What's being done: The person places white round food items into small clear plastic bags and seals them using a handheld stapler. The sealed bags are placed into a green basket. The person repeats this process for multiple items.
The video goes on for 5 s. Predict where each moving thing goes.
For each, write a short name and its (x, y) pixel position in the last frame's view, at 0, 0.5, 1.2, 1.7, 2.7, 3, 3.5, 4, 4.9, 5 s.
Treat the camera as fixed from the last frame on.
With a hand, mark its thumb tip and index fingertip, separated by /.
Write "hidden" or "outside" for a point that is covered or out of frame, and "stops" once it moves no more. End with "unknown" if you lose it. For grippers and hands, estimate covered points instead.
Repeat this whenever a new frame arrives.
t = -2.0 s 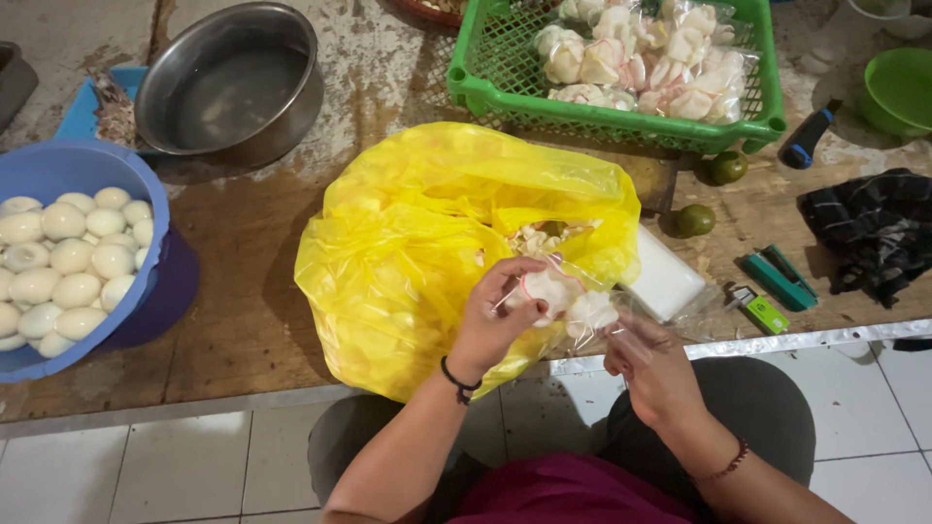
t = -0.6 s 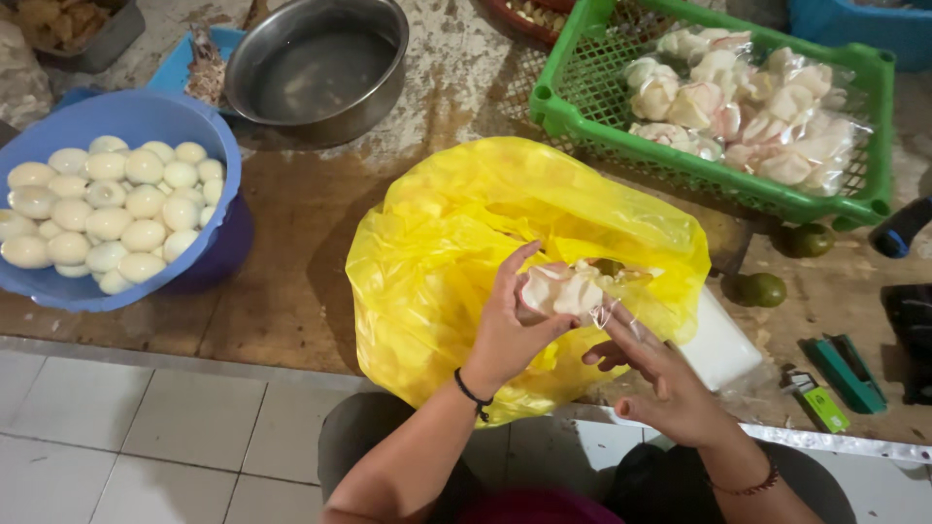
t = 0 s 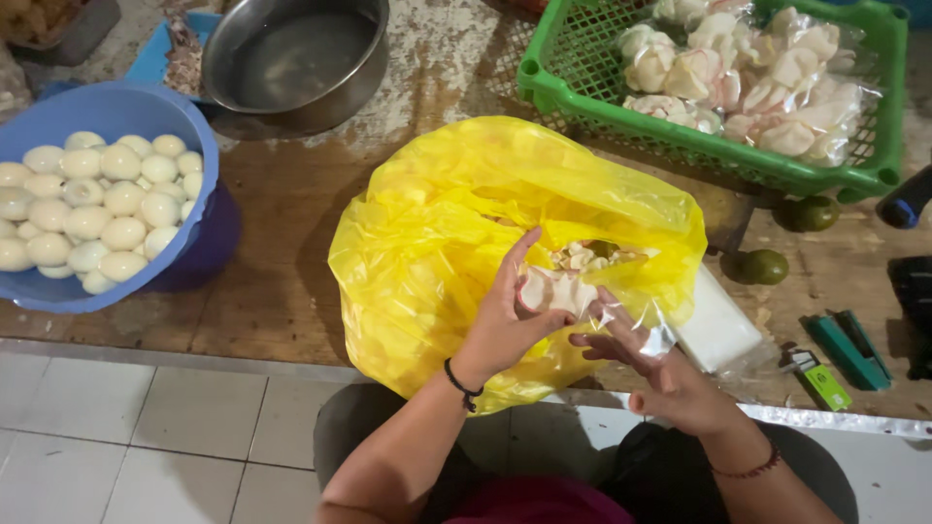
small clear plastic bag of crackers: (568, 297) (560, 292) (554, 300) (540, 285) (476, 253) (482, 247) (486, 245) (500, 257) stops
white pink-edged cracker: hidden hidden hidden hidden hidden hidden (694, 220) (658, 245) (610, 251) (598, 250)
left hand: (566, 317)/(534, 234) (561, 316)/(533, 241) (555, 326)/(536, 246) (542, 306)/(528, 245) (484, 264)/(459, 220) (491, 260)/(461, 214) (493, 260)/(466, 213) (513, 278)/(488, 220) (501, 273)/(470, 216) (506, 276)/(477, 219)
right hand: (632, 397)/(600, 307) (612, 390)/(593, 315) (608, 399)/(591, 321) (638, 353)/(614, 346) (568, 270)/(552, 259) (599, 275)/(587, 260) (739, 217)/(734, 204) (692, 231)/(690, 224) (653, 249)/(651, 244) (639, 259)/(640, 248)

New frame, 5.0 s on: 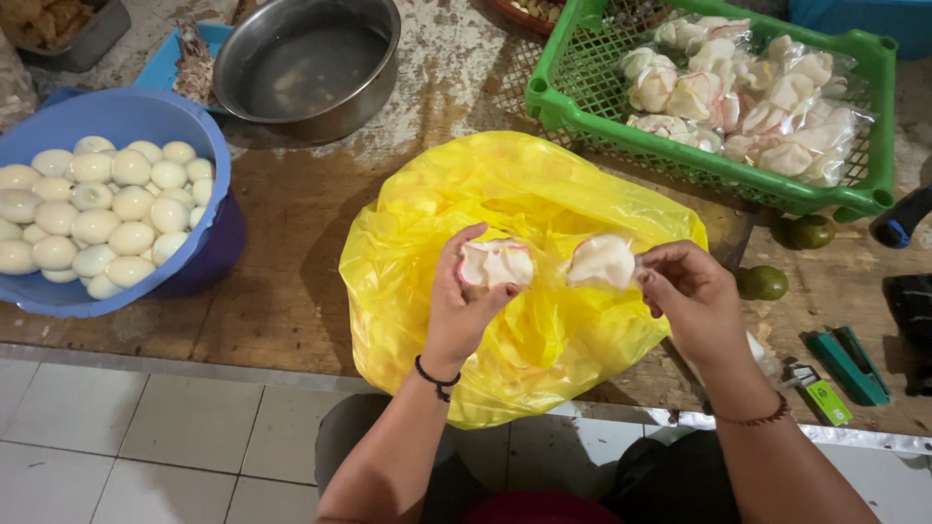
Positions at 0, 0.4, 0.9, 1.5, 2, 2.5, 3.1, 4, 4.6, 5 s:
small clear plastic bag of crackers: (501, 265) (532, 274) (550, 284) (546, 286) (532, 279) (517, 284) (476, 287) (436, 274) stops
white pink-edged cracker: (601, 262) (580, 276) (578, 290) (577, 296) hidden hidden hidden hidden hidden hidden
left hand: (512, 286)/(484, 229) (528, 300)/(504, 237) (534, 303)/(518, 252) (518, 323)/(503, 245) (534, 307)/(531, 270) (540, 306)/(535, 275) (504, 299)/(494, 273) (463, 281)/(454, 258) stops
right hand: (642, 272)/(642, 261) (634, 300)/(620, 269) (641, 327)/(613, 306) (632, 338)/(604, 317) (616, 339)/(583, 314) (587, 325)/(568, 297) (615, 338)/(597, 294) (596, 272)/(590, 273) (618, 282)/(603, 278) (625, 255)/(623, 224)

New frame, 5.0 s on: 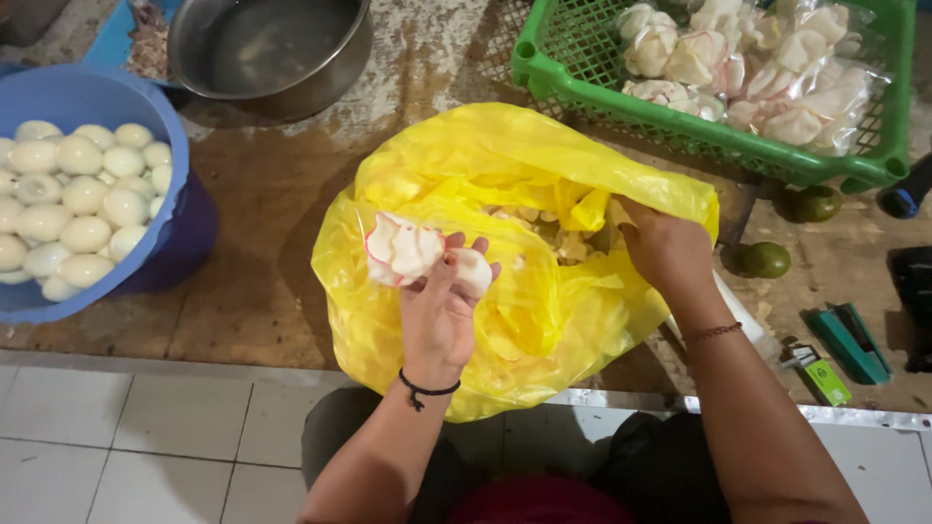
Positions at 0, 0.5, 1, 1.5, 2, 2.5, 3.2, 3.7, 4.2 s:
small clear plastic bag of crackers: (419, 255) (434, 255) (451, 251) (443, 248) (428, 242) (441, 249) (497, 269) (503, 269) (490, 260)
white pink-edged cracker: hidden hidden hidden hidden (630, 249) (591, 247) (559, 273) (557, 272) (527, 259)
left hand: (449, 259)/(438, 236) (465, 262)/(454, 238) (487, 259)/(478, 241) (476, 253)/(469, 235) (461, 245)/(452, 226) (476, 254)/(456, 229) (522, 284)/(519, 266) (529, 287)/(516, 261) (512, 281)/(497, 251)
right hand: (620, 230)/(617, 196) (578, 234)/(586, 227) (581, 228)/(588, 217) (587, 216)/(592, 212) (652, 240)/(641, 234) (615, 254)/(618, 255) (574, 287)/(580, 284) (582, 286)/(588, 287) (577, 304)/(554, 275)

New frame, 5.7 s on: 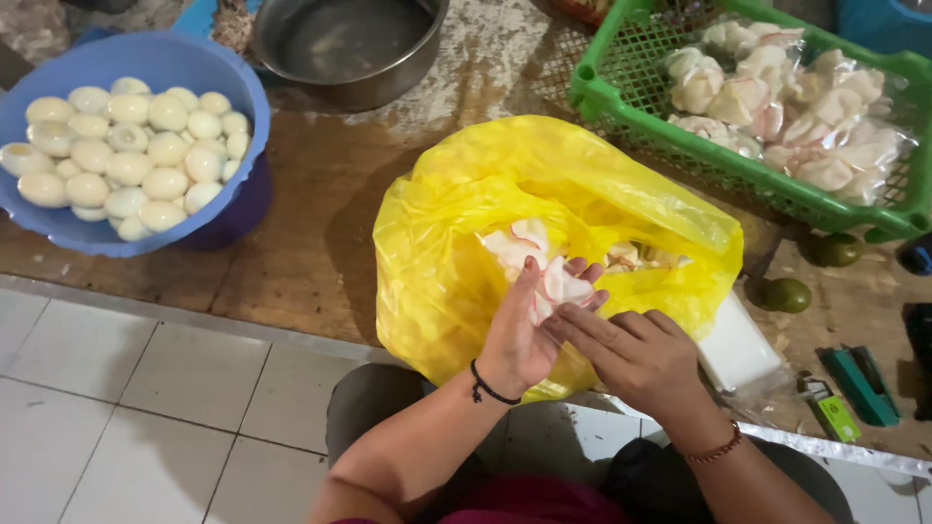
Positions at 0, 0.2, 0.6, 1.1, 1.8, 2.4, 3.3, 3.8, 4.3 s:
small clear plastic bag of crackers: (536, 268) (535, 259) (464, 235) (442, 231) (443, 233) (455, 224) (495, 230) (493, 231) (511, 245)
white pink-edged cracker: hidden hidden hidden hidden hidden (654, 258) (580, 291) (573, 289) (571, 282)
left hand: (525, 260)/(574, 264) (523, 253)/(572, 257) (446, 252)/(497, 229) (418, 241)/(472, 220) (421, 245)/(477, 223) (443, 233)/(492, 214) (481, 232)/(531, 224) (487, 236)/(531, 226) (496, 245)/(545, 234)
right hand: (590, 342)/(558, 317) (586, 346)/(554, 322) (709, 253)/(707, 245) (623, 266)/(626, 256) (662, 267)/(668, 261) (678, 270)/(695, 275) (598, 309)/(611, 312) (592, 313)/(602, 316) (589, 311)/(597, 307)

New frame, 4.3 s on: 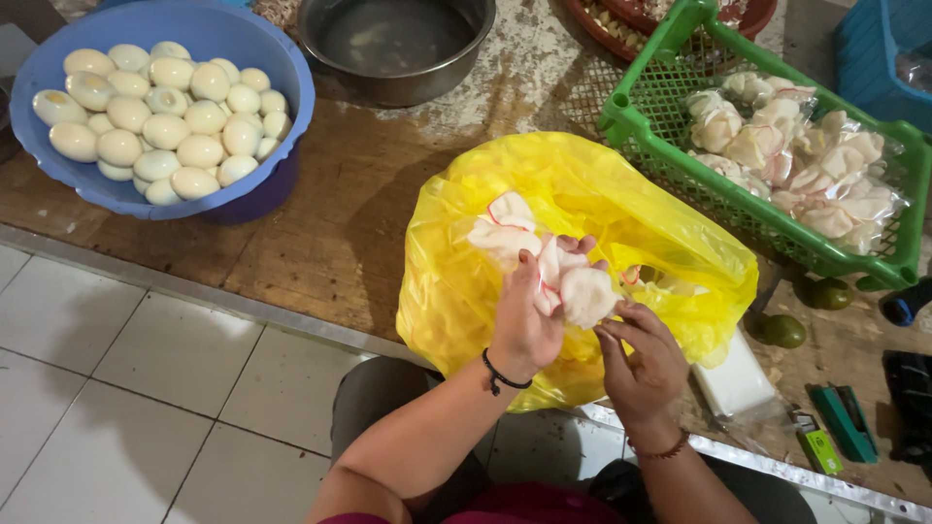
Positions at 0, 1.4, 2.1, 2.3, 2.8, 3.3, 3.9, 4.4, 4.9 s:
white pink-edged cracker: (587, 295) (574, 285) (571, 284) (563, 280) (556, 281) (548, 269) (576, 253) (577, 257) (558, 259)
left hand: (521, 251)/(567, 247) (521, 270)/(554, 233) (522, 272)/(561, 235) (518, 265)/(564, 244) (545, 284)/(565, 250) (531, 261)/(534, 225) (498, 270)/(546, 217) (564, 293)/(549, 233) (561, 282)/(567, 248)
right hand: (601, 326)/(611, 322) (595, 320)/(586, 318) (602, 316)/(595, 320) (589, 304)/(574, 311) (582, 305)/(568, 308) (623, 342)/(616, 322) (609, 283)/(611, 277) (650, 271)/(640, 265) (627, 275)/(615, 269)

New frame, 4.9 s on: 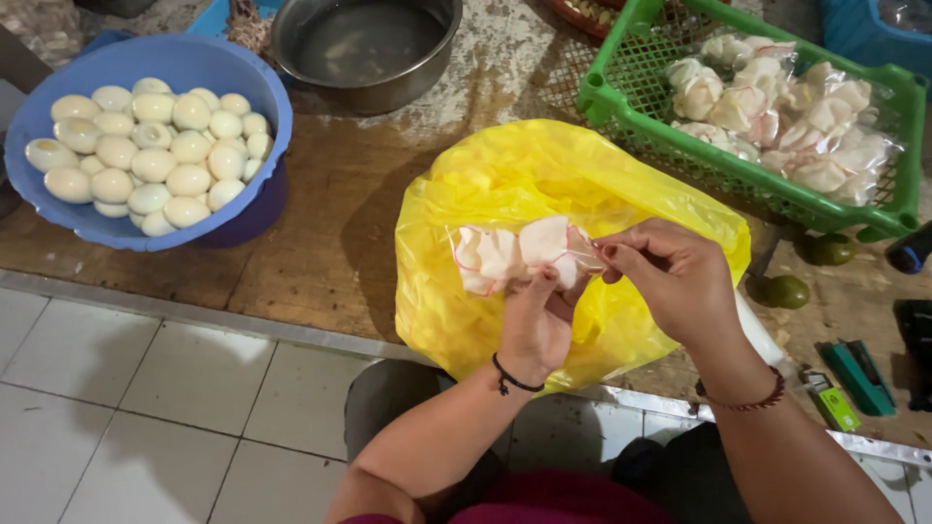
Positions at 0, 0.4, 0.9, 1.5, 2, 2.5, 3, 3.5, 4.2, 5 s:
small clear plastic bag of crackers: (524, 255) (517, 253) (476, 246) (472, 254) (498, 251) (530, 260) (543, 265) (548, 263) (547, 258) (558, 259)
white pink-edged cracker: (546, 245) (538, 242) (494, 232) (488, 242) (519, 239) (555, 252) (571, 260) (576, 260) (566, 250) (579, 255)
small white cracker: hidden hidden hidden hidden (688, 271) (653, 274) (625, 286) (613, 285) (610, 273) (617, 275)
left hand: (550, 266)/(555, 232) (542, 265)/(552, 232) (498, 261)/(501, 231) (491, 268)/(498, 239) (520, 270)/(517, 249) (557, 282)/(555, 263) (571, 289)/(565, 272) (573, 289)/(569, 276) (567, 277)/(569, 251) (571, 281)/(586, 275)
right hand: (614, 253)/(603, 248) (610, 257)/(596, 245) (648, 256)/(641, 250) (618, 271)/(618, 261) (714, 280)/(693, 254) (665, 288)/(664, 261) (644, 301)/(651, 277) (637, 297)/(634, 285) (633, 291)/(631, 266) (642, 281)/(644, 282)

